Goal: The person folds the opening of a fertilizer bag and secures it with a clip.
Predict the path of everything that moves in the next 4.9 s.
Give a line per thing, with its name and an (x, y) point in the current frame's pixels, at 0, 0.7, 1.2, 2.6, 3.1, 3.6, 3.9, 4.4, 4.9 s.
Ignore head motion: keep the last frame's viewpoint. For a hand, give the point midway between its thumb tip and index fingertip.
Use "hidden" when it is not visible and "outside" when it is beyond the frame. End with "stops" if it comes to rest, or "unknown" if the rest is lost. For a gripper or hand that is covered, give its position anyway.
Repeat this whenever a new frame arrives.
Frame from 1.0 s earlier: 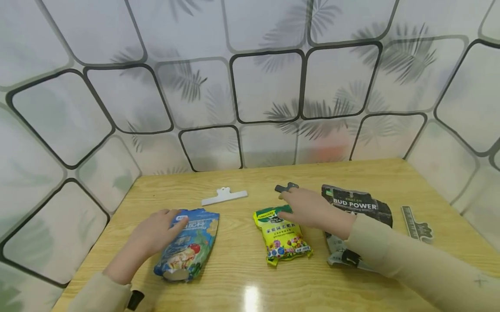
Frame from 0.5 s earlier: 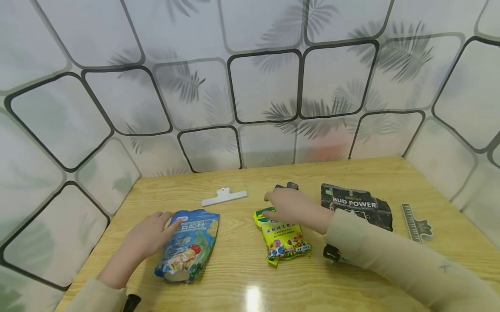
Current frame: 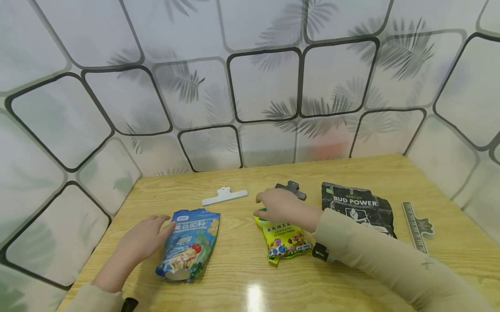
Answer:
left hand: (173, 220) (172, 223) (173, 226) (172, 238) (171, 234) (169, 232) stops
right hand: (256, 209) (246, 213) (239, 219) (221, 236) (218, 238) (216, 232) (214, 229) stops

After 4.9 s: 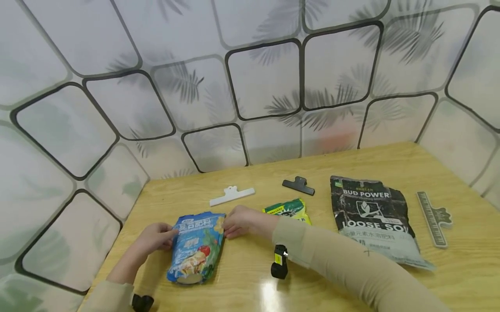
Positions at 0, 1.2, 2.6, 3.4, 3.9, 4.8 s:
blue fertilizer bag: (197, 247) (196, 246) (200, 230) (201, 219) (201, 214) (199, 210)
left hand: (177, 232) (173, 227) (175, 215) (175, 210) stops
right hand: (221, 225) (219, 224) (221, 206) (223, 197) (221, 196) (220, 194)

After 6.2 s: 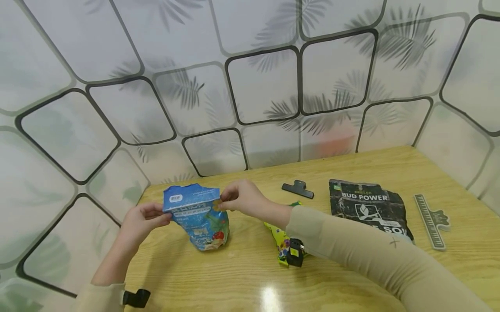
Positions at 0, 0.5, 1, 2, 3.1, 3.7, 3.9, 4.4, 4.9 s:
left hand: (172, 215) (171, 217) (170, 217) (166, 203) (171, 205) (175, 207) (175, 208) (175, 210) (174, 214)

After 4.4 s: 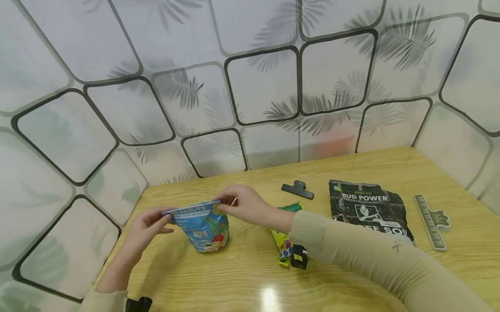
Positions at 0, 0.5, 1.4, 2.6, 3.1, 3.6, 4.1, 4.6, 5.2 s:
right hand: (214, 205) (215, 206) (217, 208) (219, 203) (221, 199) (225, 193) (229, 185) (226, 184) (230, 182)

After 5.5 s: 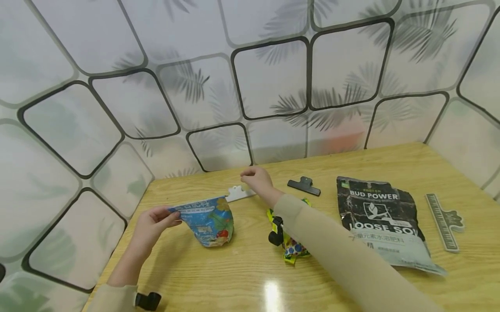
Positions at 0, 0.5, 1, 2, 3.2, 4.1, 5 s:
right hand: (241, 176) (246, 178) (244, 182) (240, 191) (240, 190) (241, 187) (235, 189)

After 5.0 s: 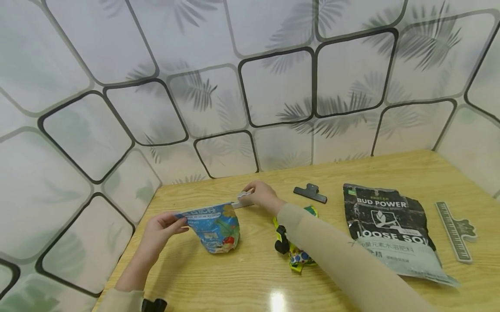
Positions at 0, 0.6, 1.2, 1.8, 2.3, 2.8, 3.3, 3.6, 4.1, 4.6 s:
white bag clip: (243, 200) (244, 201) (245, 202) (245, 203) (245, 203) (244, 204) (244, 206) (246, 207) (249, 209) (251, 210)

